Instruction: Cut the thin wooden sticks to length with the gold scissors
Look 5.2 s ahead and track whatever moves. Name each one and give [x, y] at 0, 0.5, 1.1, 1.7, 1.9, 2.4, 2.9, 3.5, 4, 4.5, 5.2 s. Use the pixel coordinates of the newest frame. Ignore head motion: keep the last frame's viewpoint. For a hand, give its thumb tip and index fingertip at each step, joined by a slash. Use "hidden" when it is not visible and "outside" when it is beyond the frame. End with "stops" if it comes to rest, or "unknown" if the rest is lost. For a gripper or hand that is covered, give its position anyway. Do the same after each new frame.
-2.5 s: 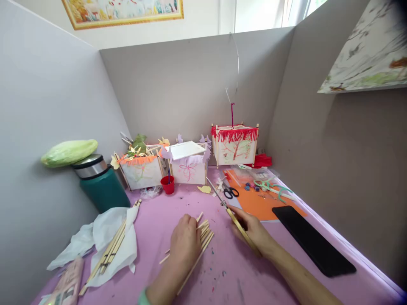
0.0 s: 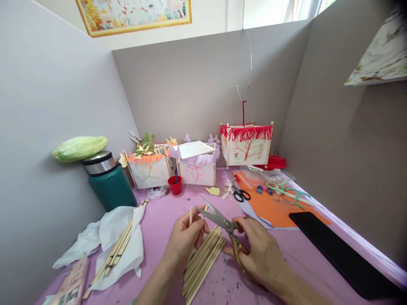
pair of thin wooden sticks: [193, 236] [194, 241] stops
left hand: [206, 219]/[207, 209] [211, 219]/[209, 231] [209, 219]/[208, 228] [210, 221]/[207, 230] [210, 221]/[207, 233] [210, 220]/[208, 234] [209, 221]/[209, 221] [211, 220]/[209, 227] [211, 222]/[209, 232] [213, 221]/[209, 226] [210, 219]/[207, 231]
right hand: [231, 243]/[233, 224] [240, 244]/[230, 226] [241, 248]/[228, 226] [239, 244]/[226, 223] [236, 242]/[226, 227] [236, 240]/[227, 222] [237, 241]/[229, 235] [236, 239]/[227, 216] [233, 238]/[227, 220] [237, 239]/[227, 221] [236, 240]/[227, 215]

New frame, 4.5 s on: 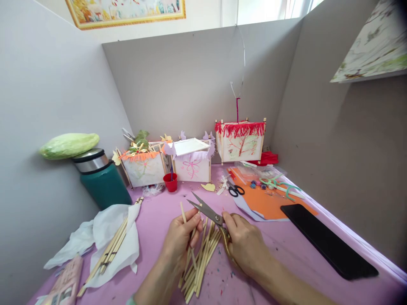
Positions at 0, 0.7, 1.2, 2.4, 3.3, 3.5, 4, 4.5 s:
left hand: [208, 215]/[204, 220] [205, 213]/[201, 224] [204, 214]/[202, 225] [203, 214]/[202, 217] [202, 214]/[202, 219] [201, 214]/[202, 210] [202, 213]/[200, 223] [202, 214]/[203, 210]
right hand: [231, 231]/[221, 215] [230, 233]/[222, 209] [231, 234]/[220, 214] [232, 235]/[223, 225] [232, 234]/[222, 222] [234, 235]/[223, 225] [235, 236]/[221, 218] [234, 232]/[226, 226]

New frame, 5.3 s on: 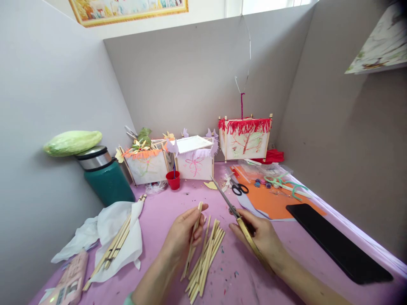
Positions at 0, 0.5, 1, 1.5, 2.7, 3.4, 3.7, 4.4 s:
gold-handled scissors: [237, 216] [231, 222] [229, 225] stops
left hand: [202, 207]/[208, 206] [205, 211]/[202, 211] [205, 213]/[202, 219] [204, 214]/[201, 217] [203, 214]/[199, 216] [200, 214]/[196, 214] [202, 214]/[197, 215] [204, 216]/[202, 208]
right hand: [232, 224]/[230, 217] [238, 230]/[227, 215] [240, 233]/[227, 213] [242, 236]/[227, 214] stops

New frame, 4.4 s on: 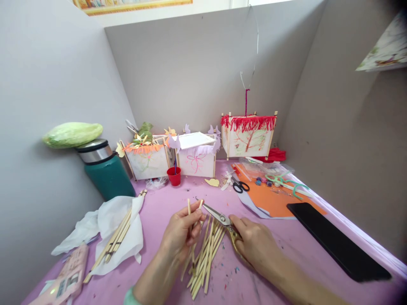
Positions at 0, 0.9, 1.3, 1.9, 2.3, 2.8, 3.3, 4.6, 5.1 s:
gold-handled scissors: [229, 224] [235, 219] [237, 216] [246, 207] [254, 210] [242, 213] [234, 220] [227, 223] [227, 222]
pair of thin wooden sticks: [191, 236] [195, 218] [202, 221] [208, 212] [220, 240] [204, 233] [189, 230] [196, 248] [195, 248]
left hand: [206, 212]/[204, 205] [186, 205]/[186, 203] [199, 204]/[201, 203] [204, 208]/[202, 202] [219, 223]/[227, 228] [217, 218]/[221, 218] [199, 205]/[196, 200] [210, 213]/[207, 218] [209, 213]/[205, 217]
right hand: [242, 234]/[229, 220] [226, 228]/[221, 219] [227, 224]/[224, 218] [235, 214]/[233, 208] [249, 222]/[240, 214] [233, 220]/[235, 210] [234, 228]/[231, 217] [238, 235]/[226, 215] [240, 239]/[227, 216]

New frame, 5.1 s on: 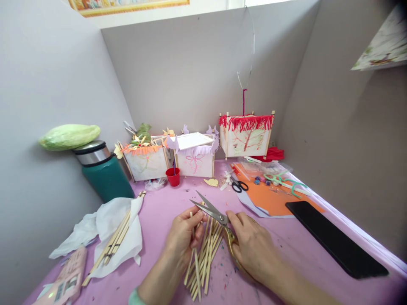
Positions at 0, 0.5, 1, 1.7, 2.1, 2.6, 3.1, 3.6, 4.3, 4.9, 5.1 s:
gold-handled scissors: [226, 222] [227, 221] [229, 221] [232, 218] [228, 222] [235, 213] [230, 221] [229, 222] stops
left hand: [208, 213]/[204, 217] [205, 213]/[203, 208] [205, 212]/[205, 208] [204, 212]/[205, 203] [207, 210]/[205, 208] [203, 211]/[205, 202] [206, 210]/[204, 211] [206, 213]/[205, 218] [205, 209]/[202, 214] [203, 210]/[202, 219] [204, 212]/[202, 212]
right hand: [239, 238]/[227, 215] [240, 234]/[229, 223] [240, 231]/[229, 215] [240, 225]/[231, 216] [242, 233]/[229, 215] [242, 221]/[233, 206] [241, 230]/[229, 213] [241, 231]/[229, 211] [238, 231]/[227, 221] [239, 233]/[227, 216] [241, 234]/[228, 221]

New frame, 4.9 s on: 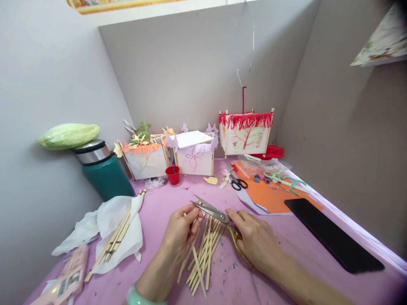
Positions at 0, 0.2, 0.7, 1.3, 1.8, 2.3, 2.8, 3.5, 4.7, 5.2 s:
gold-handled scissors: [228, 222] [228, 222] [239, 212] [236, 215] [230, 219] [229, 221] [229, 223] [233, 217] [234, 216] [231, 220]
pair of thin wooden sticks: [191, 246] [191, 244] [195, 242] [195, 243] [195, 243] [195, 243] [193, 246] [203, 248] [190, 230] [182, 233]
left hand: [202, 207]/[201, 217] [204, 209]/[201, 210] [205, 208]/[205, 206] [206, 210]/[205, 203] [209, 214]/[208, 210] [211, 218]/[210, 210] [211, 220]/[209, 214] [198, 205]/[205, 206] [195, 222]/[196, 227] [199, 212]/[200, 209]
right hand: [238, 230]/[226, 213] [240, 231]/[227, 219] [237, 208]/[228, 220] [230, 223]/[223, 219] [241, 229]/[228, 207] [241, 230]/[227, 211] [241, 232]/[228, 220] [240, 223]/[230, 211] [241, 222]/[231, 211] [241, 228]/[229, 212]

